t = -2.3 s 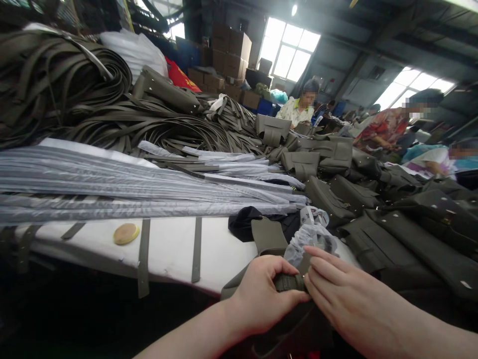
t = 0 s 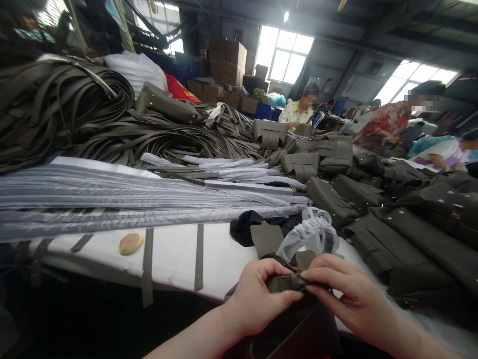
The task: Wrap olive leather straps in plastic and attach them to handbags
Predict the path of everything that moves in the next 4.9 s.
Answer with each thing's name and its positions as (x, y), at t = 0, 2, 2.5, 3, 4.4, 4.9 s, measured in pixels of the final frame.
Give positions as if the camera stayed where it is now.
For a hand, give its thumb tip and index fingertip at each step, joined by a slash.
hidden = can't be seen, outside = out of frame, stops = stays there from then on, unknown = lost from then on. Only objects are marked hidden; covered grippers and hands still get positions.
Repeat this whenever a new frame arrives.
olive leather handbag: (297, 327) hidden (310, 301) (306, 314) (299, 314) (299, 314)
plastic-wrapped olive strap: (308, 230) hidden (317, 227) (309, 229) (317, 227) (318, 225)
olive strap with gold buckle: (293, 283) hidden (321, 291) (317, 294) (318, 284) (322, 280)
pink thread snips: hidden (324, 211) (326, 213) (379, 243) (322, 294) (317, 282)
right hand: (313, 284)/(303, 282) (330, 213)/(327, 213) (324, 210)/(324, 212) (386, 240)/(365, 238) (329, 295)/(321, 289) (330, 289)/(333, 298)

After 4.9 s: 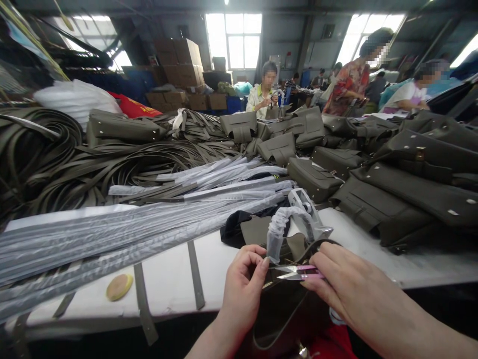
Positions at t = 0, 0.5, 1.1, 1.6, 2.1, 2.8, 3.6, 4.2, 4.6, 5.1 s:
olive leather handbag: (288, 309) (287, 310) (285, 314) (296, 295) (288, 302) (278, 311) (285, 309) (274, 307) (275, 311) (273, 312)
plastic-wrapped olive strap: (285, 215) (285, 215) (284, 215) (285, 215) (281, 218) (276, 223) (277, 216) (271, 216) stops
olive strap with gold buckle: (302, 267) (299, 272) (295, 271) (302, 275) (296, 278) (287, 283) (284, 278) (266, 276) stops
pink thread snips: (297, 272) (296, 273) (292, 271) (335, 204) (307, 193) (307, 198) stops
right hand: (306, 279)/(316, 282) (299, 283)/(315, 285) (294, 281)/(309, 285) (325, 212)/(339, 222) (306, 191)/(307, 188) (300, 290)/(308, 287) (300, 278)/(308, 291) (279, 276)/(266, 268) (279, 279)/(264, 270) (279, 277)/(262, 271)

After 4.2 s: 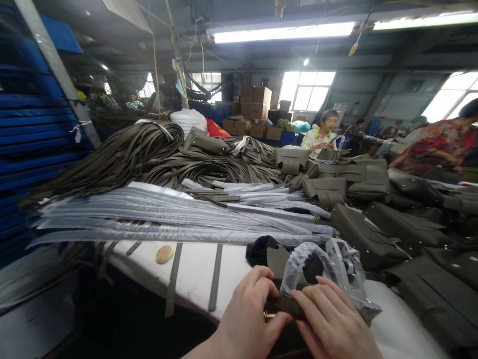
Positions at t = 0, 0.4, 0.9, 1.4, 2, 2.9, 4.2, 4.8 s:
olive leather handbag: (291, 341) (292, 344) (289, 345) (295, 349) (293, 350) (286, 358) (298, 351) (296, 353)
olive strap with gold buckle: (289, 305) (289, 306) (292, 306) (297, 311) (300, 309) (291, 315) (302, 318) (301, 321)
left hand: (280, 319)/(277, 305) (287, 321)/(278, 305) (292, 317)/(279, 304) (291, 329)/(292, 294) (295, 326)/(298, 308) (297, 339)/(296, 314) (298, 338)/(297, 307) (298, 346)/(295, 317)
right hand: (305, 310)/(291, 298) (305, 311)/(290, 296) (305, 310)/(288, 296) (307, 312)/(297, 298) (321, 319)/(308, 307) (311, 319)/(299, 321) (322, 327)/(308, 319) (320, 333)/(311, 320)

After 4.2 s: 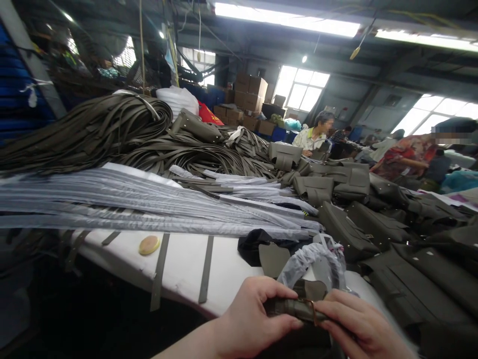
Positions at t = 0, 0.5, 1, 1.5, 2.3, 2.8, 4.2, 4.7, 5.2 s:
olive leather handbag: (299, 341) (297, 344) (300, 350) (305, 354) (303, 358) outside (268, 344) outside (280, 345)
plastic-wrapped olive strap: (313, 252) (312, 253) (313, 257) (313, 258) (315, 258) (316, 262) (313, 261) (320, 269) (330, 260)
olive strap with gold buckle: (302, 310) (302, 313) (303, 320) (305, 322) (303, 323) (305, 331) (291, 316) (257, 317) (256, 281)
left hand: (299, 329)/(297, 299) (298, 336)/(294, 308) (308, 346)/(302, 317) (312, 349)/(304, 321) (306, 346)/(293, 314) (309, 358)/(298, 324) (276, 291)/(257, 310) (163, 259)/(174, 243) (182, 229)/(181, 232)

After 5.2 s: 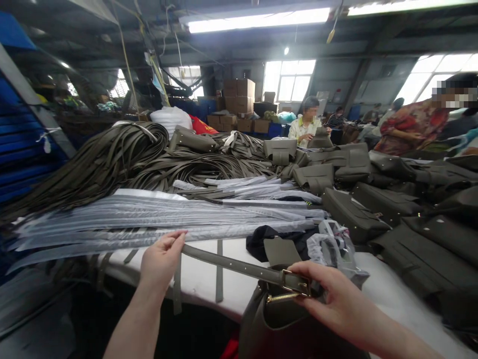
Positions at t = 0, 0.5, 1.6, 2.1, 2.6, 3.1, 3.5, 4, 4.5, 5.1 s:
olive leather handbag: (284, 324) (303, 318) (332, 292) (310, 302) (318, 293) (316, 300) (314, 312) (313, 315) (303, 320) (288, 320)
plastic-wrapped olive strap: (323, 242) (345, 242) (353, 247) (339, 228) (338, 229) (339, 234) (343, 242) (346, 245) (339, 235) (325, 225)
olive strap with gold buckle: (258, 272) (306, 284) (309, 268) (306, 262) (308, 265) (312, 273) (310, 274) (302, 271) (296, 269) (290, 271)
left hand: (187, 236)/(187, 240) (307, 295)/(299, 296) (325, 272)/(321, 282) (320, 249)/(316, 261) (325, 258)/(326, 266) (320, 274)/(321, 289) (312, 281)/(301, 296) (307, 277)/(309, 263) (300, 275)/(306, 260) (290, 279)/(295, 267)
right hand: (304, 296)/(287, 283) (321, 284)/(298, 268) (353, 254)/(358, 234) (329, 256)/(332, 251) (336, 258)/(332, 253) (334, 264)/(333, 272) (325, 273)/(328, 286) (324, 281)/(322, 291) (310, 283)/(308, 294) (296, 296)/(296, 307)

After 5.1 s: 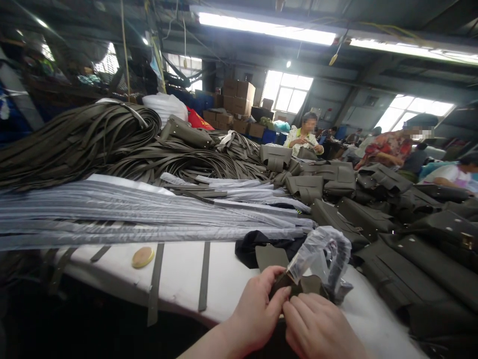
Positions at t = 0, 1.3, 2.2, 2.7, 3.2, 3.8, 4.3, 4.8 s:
olive leather handbag: (284, 337) (293, 319) (306, 332) (323, 324) (330, 342) (331, 305) (323, 293) (321, 294)
plastic-wrapped olive strap: (326, 237) (321, 235) (351, 254) (339, 246) (355, 270) (339, 239) (336, 235) (314, 232)
olive strap with gold buckle: (288, 282) (279, 280) (297, 295) (277, 293) (296, 324) (302, 282) (294, 274) (284, 272)
left hand: (287, 291)/(292, 278) (280, 289)/(280, 261) (283, 293)/(285, 269) (280, 291)/(285, 280) (281, 322)/(292, 315) (294, 274)/(299, 286) (284, 264)/(290, 269) (273, 268)/(278, 278)
right hand: (295, 311)/(292, 322) (292, 281)/(281, 273) (319, 309)/(304, 302) (290, 305)/(275, 290) (294, 320)/(270, 322) (307, 282)/(293, 299) (284, 291)/(273, 281) (282, 281)/(273, 291)

